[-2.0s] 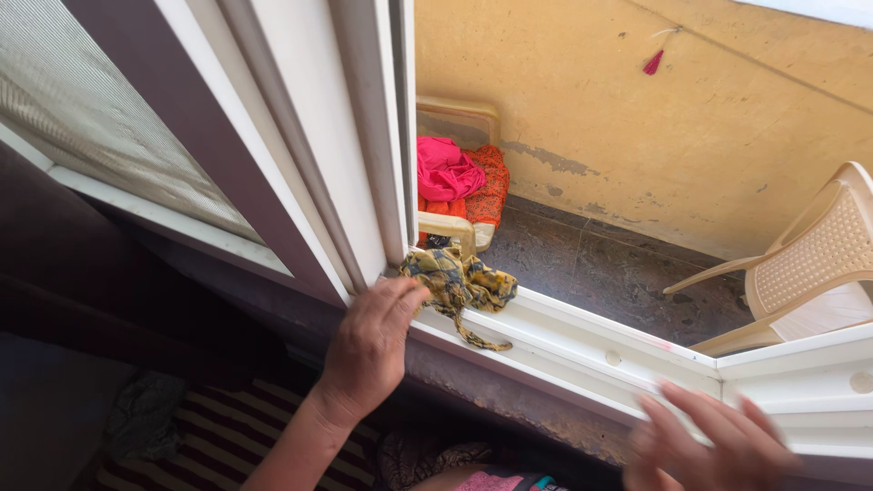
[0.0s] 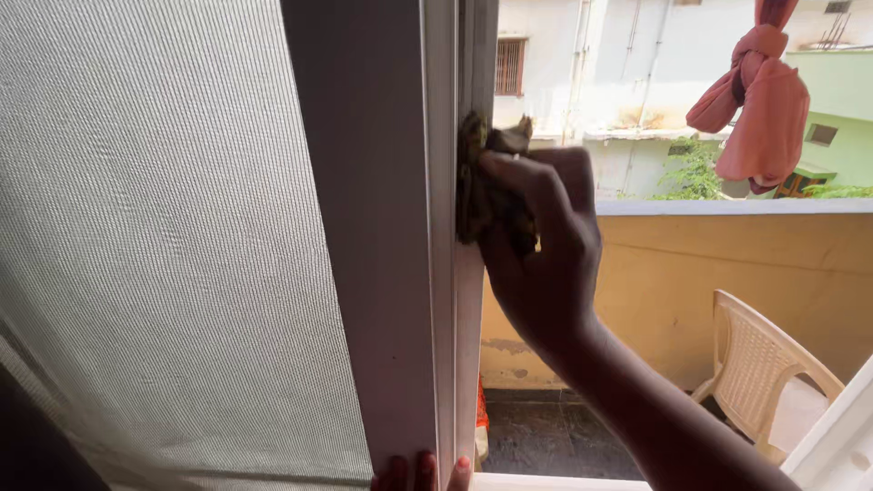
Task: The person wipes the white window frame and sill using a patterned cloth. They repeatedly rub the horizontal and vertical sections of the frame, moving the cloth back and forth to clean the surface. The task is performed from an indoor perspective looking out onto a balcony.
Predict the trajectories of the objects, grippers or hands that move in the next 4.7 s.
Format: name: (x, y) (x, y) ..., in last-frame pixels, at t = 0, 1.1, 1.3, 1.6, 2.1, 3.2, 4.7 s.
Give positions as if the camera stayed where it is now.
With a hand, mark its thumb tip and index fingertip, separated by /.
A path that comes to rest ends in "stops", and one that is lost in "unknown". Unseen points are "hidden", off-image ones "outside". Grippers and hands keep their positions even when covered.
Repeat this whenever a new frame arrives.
yellow and black patterned cloth: (491, 177) (500, 421) (499, 445) (500, 467) (482, 446) (525, 463) (751, 476)
left hand: outside/(453, 443) (470, 490)/(464, 464) outside/(463, 462) outside/(462, 466) outside outside/(550, 472) outside
right hand: (494, 212)/(493, 170) (498, 447)/(490, 410) (499, 474)/(486, 430) (528, 490)/(495, 473) (493, 490)/(483, 455) outside (772, 490)/(752, 482)

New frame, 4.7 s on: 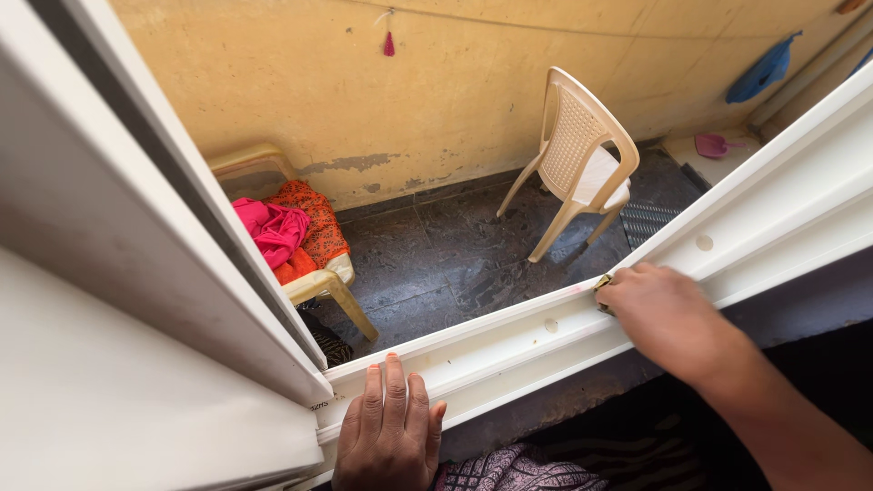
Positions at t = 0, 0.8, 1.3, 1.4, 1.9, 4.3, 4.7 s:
yellow and black patterned cloth: (606, 293) (618, 279) (457, 343) (373, 367) (585, 308) (575, 319) (401, 383)
left hand: (442, 406)/(411, 376) (444, 411)/(415, 382) (431, 489)/(417, 411) outside/(411, 425) (434, 483)/(418, 407) (617, 364)/(614, 359) (437, 410)/(440, 409)
right hand: (624, 304)/(605, 297) (636, 294)/(615, 271) (464, 371)/(444, 371) (409, 410)/(381, 405) (608, 306)/(606, 308) unknown

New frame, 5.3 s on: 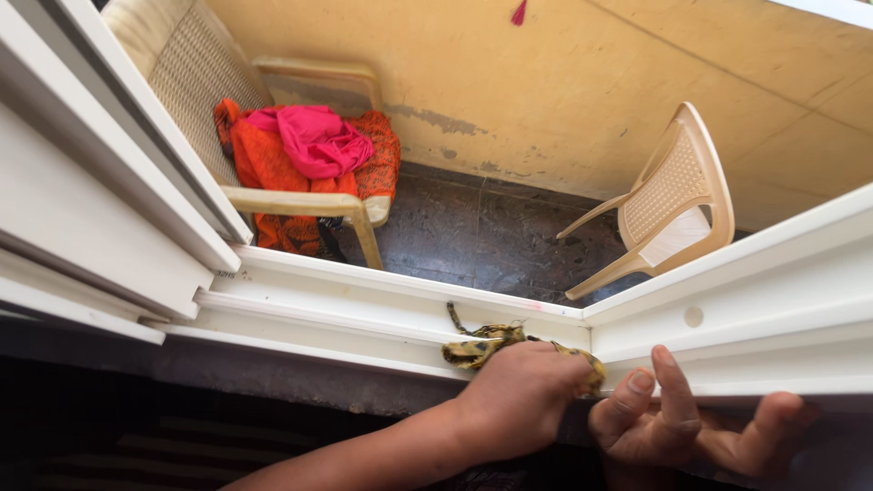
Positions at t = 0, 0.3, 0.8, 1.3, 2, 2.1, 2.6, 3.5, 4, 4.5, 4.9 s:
yellow and black patterned cloth: (507, 349) (518, 282) hidden hidden hidden hidden (865, 342) (573, 350) (490, 307) (527, 324) outside
left hand: (573, 390)/(582, 381) (513, 249)/(537, 233) unknown
right hand: (650, 373)/(671, 351) (656, 396)/(682, 382) (751, 365)/outside (677, 293)/(716, 276) (721, 395)/(867, 404) (716, 397)/outside (714, 462)/(852, 479) (646, 460)/(698, 446) (544, 412)/(559, 373) (529, 388)/(547, 335) unknown

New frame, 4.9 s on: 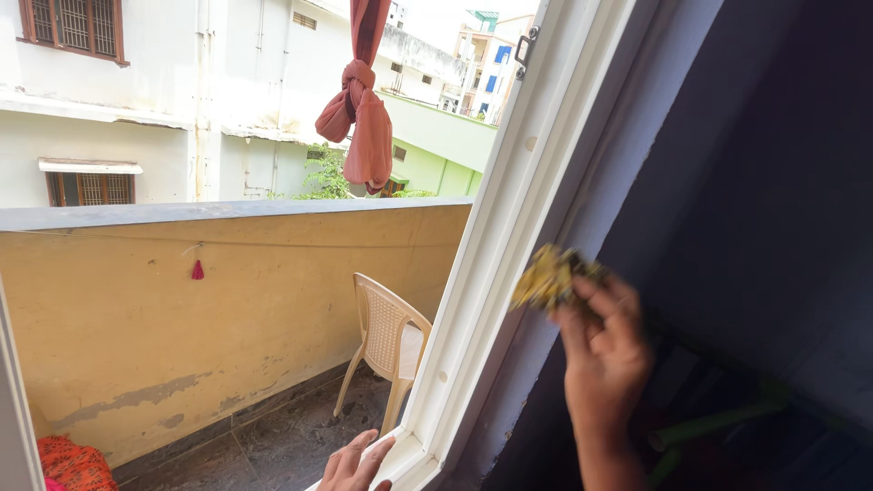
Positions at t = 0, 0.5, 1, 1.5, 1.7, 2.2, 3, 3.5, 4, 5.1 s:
yellow and black patterned cloth: (554, 281) (579, 213) (460, 384) outside (576, 42) (507, 240) (443, 380) (411, 448) (412, 445) (429, 464)
left hand: (390, 474)/(392, 439) outside/(381, 470) (404, 471)/(386, 436) (399, 469)/(379, 440) (401, 480)/(380, 448) outside/(376, 478) (345, 466)/(323, 426) (294, 464)/(292, 430) (289, 465)/(294, 433) (283, 466)/(297, 436)
right hand: (566, 315)/(577, 288) (562, 243)/(563, 242) (461, 403)/(453, 389) outside (593, 4)/outside (490, 262)/(494, 242) (405, 457)/(407, 453) (410, 441)/(413, 437) (410, 440)/(409, 435) (435, 457)/(433, 456)

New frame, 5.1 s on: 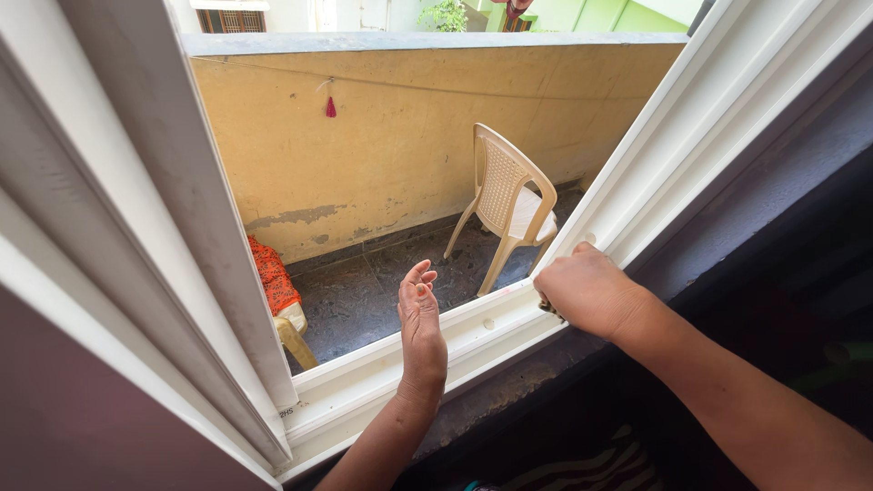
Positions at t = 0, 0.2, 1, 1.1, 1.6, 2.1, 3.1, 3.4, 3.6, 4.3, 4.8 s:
yellow and black patterned cloth: (551, 308) (540, 312) (494, 326) (449, 340) (373, 348) (516, 313) (420, 354) (407, 339) (405, 369) (505, 317) (481, 329)
left hand: (421, 286)/(430, 263) (419, 285)/(429, 263) (401, 404)/(374, 354) (394, 430)/(361, 388) (387, 432)/(359, 417) (396, 441)/(369, 433) (386, 445)/(359, 426) (388, 451)/(358, 427) stops
right hand: (558, 303)/(555, 303) (559, 325)/(553, 322) (499, 333)/(490, 326) (453, 351)/(443, 334) (401, 377)/(399, 381) (530, 301)/(510, 296) (423, 345)/(415, 323) (431, 323)/(422, 310) (430, 331)/(420, 322) (491, 346)/(506, 335) (476, 300)/(482, 294)

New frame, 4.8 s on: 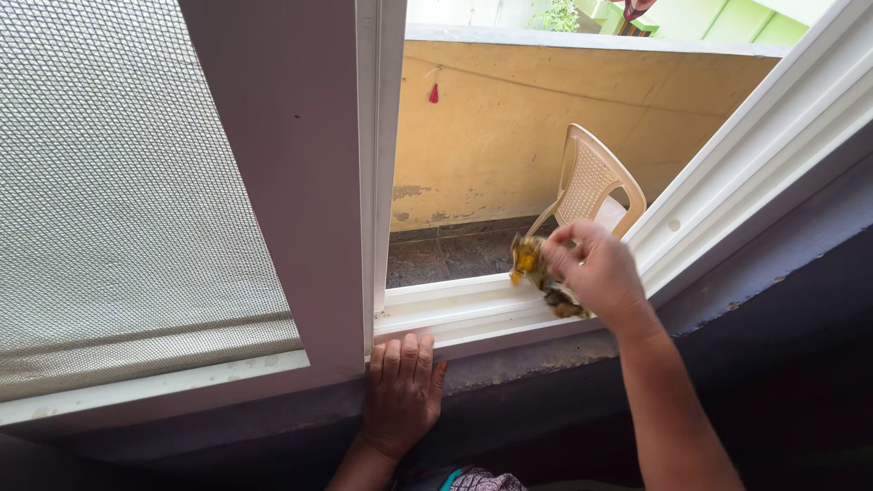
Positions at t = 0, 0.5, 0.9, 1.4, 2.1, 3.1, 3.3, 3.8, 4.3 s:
yellow and black patterned cloth: (546, 276) (612, 274) (606, 284) (586, 281) (429, 306) outside hidden hidden outside
left hand: (445, 366)/(426, 334) (444, 367)/(426, 334) (445, 369)/(428, 333) (446, 370)/(427, 331) (439, 369)/(421, 334) (435, 335)/(420, 317) (404, 310)/(384, 287) (405, 300)/(386, 276) (415, 301)/(392, 293)
right hand: (546, 248)/(552, 246) (663, 249)/(669, 245) (616, 316)/(633, 318) (582, 306)/(611, 310) (440, 312)/(451, 311) outside unknown

